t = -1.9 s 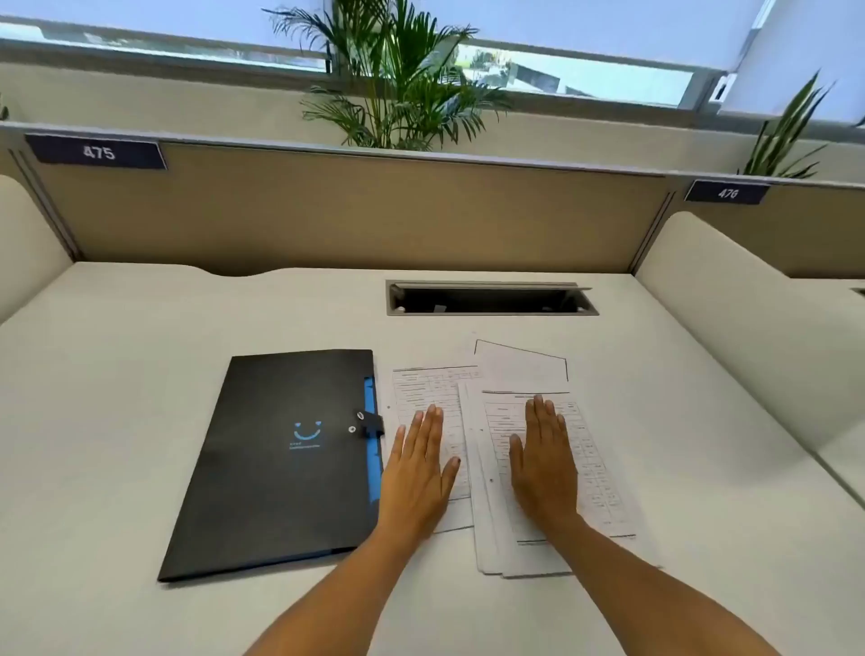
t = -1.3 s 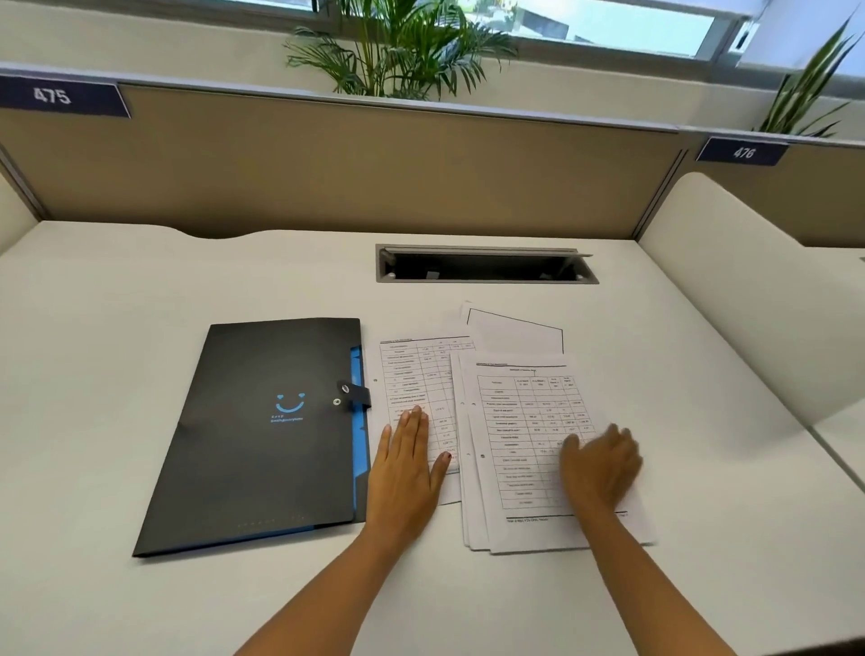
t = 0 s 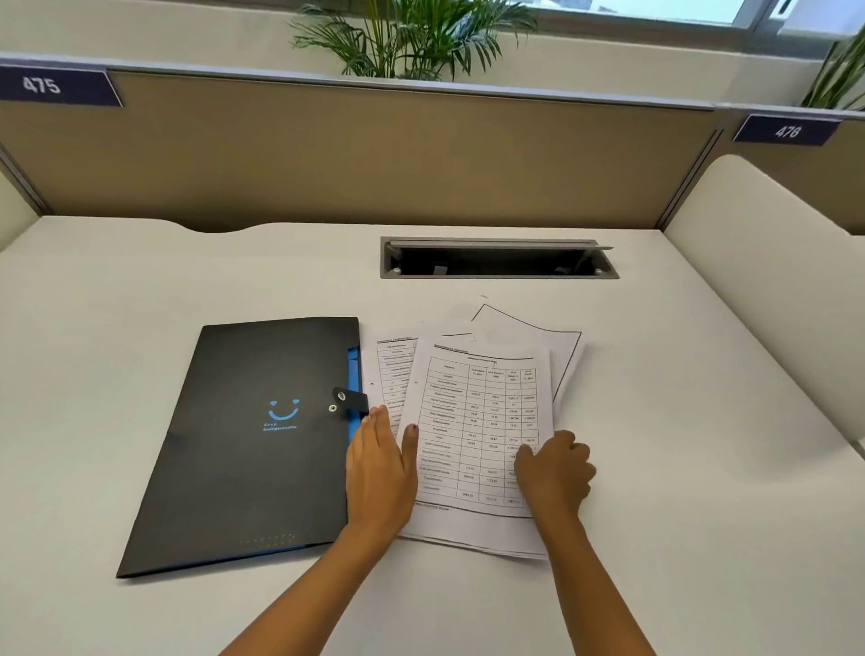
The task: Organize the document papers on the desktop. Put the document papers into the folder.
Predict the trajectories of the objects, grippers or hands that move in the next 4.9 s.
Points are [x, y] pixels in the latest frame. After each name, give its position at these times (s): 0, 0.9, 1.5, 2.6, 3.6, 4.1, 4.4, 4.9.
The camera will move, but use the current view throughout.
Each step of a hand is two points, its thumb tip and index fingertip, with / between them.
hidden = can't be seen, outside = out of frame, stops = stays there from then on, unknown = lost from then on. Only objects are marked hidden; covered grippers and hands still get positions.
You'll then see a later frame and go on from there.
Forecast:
stack of printed white papers: [476, 436] [470, 418] [505, 324] [502, 338] [499, 369] [453, 372] [433, 377] [446, 380]
left hand: [412, 429]/[381, 403] [396, 412]/[375, 391] [415, 308]/[399, 289] [418, 306]/[419, 298] [407, 371]/[417, 363] [366, 369]/[380, 366] [311, 400]/[307, 389] [355, 454]/[274, 431]
right hand: [529, 450]/[557, 449] [500, 414]/[515, 397] [549, 347]/[568, 327] [577, 358]/[577, 345] [560, 411]/[557, 396] [522, 409]/[512, 401] [497, 419]/[484, 407] [501, 425]/[492, 412]

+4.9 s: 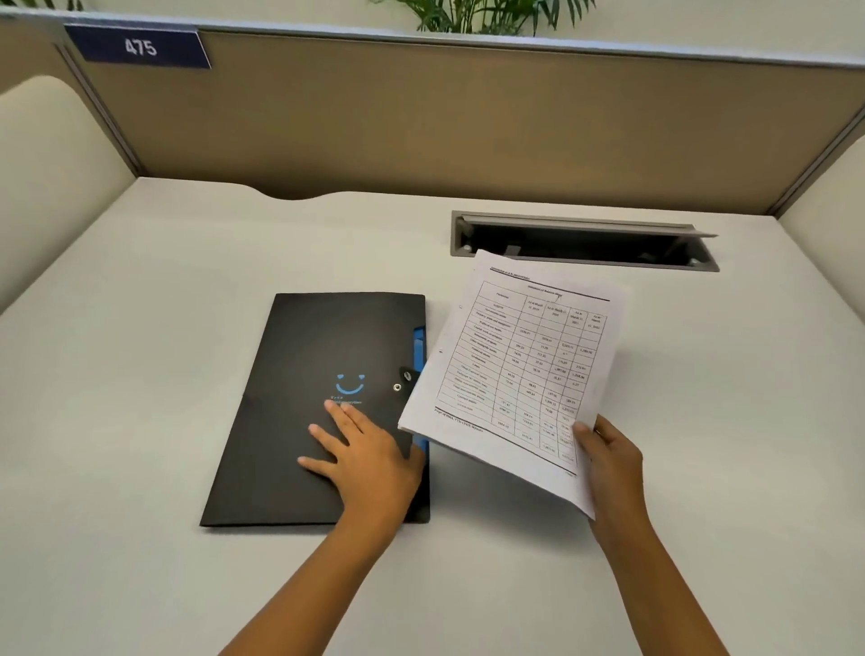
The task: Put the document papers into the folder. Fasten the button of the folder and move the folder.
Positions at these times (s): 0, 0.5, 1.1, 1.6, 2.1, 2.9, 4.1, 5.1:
stack of printed white papers: [519, 372] [513, 373] [509, 303] [458, 312] [394, 349] [371, 374] hidden hidden
black smiley folder with blue dividers: [331, 399] [316, 396] [306, 378] [308, 373] [323, 378] [336, 377] [345, 401] [346, 402]
left hand: [420, 437]/[343, 405] [337, 397]/[345, 420] [247, 363]/[242, 401] [257, 366]/[262, 405] [272, 371]/[279, 413] [283, 368]/[291, 412] [410, 462]/[390, 406] [414, 442]/[388, 405]
right hand: [578, 427]/[567, 411] [577, 418]/[565, 405] [590, 357]/[575, 339] [536, 346]/[529, 324] [431, 345]/[436, 321] [406, 364]/[385, 335] [456, 378]/[454, 368] [412, 414]/[420, 384]

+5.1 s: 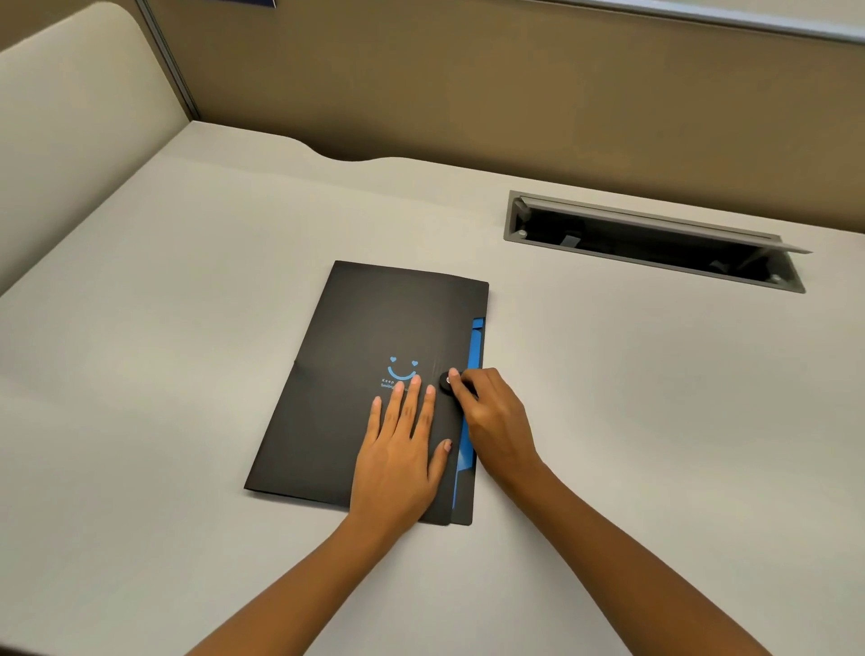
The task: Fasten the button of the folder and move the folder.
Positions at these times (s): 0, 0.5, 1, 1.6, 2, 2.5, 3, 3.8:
black smiley folder with blue dividers: [381, 384] [380, 383] [381, 385] [385, 385] [388, 385] [420, 227] [433, 216] [431, 215]
left hand: [447, 436]/[423, 392] [448, 432]/[424, 392] [443, 433]/[427, 392] [314, 421]/[276, 400] [299, 409]/[289, 395] [332, 248]/[328, 237] [356, 231]/[354, 223] [404, 271]/[408, 245]
right hand: [448, 406]/[459, 375] [451, 417]/[453, 386] [448, 400]/[453, 379] [460, 427]/[490, 405] [471, 433]/[488, 395] [492, 288]/[509, 256] [486, 250]/[505, 230] [452, 283]/[458, 256]

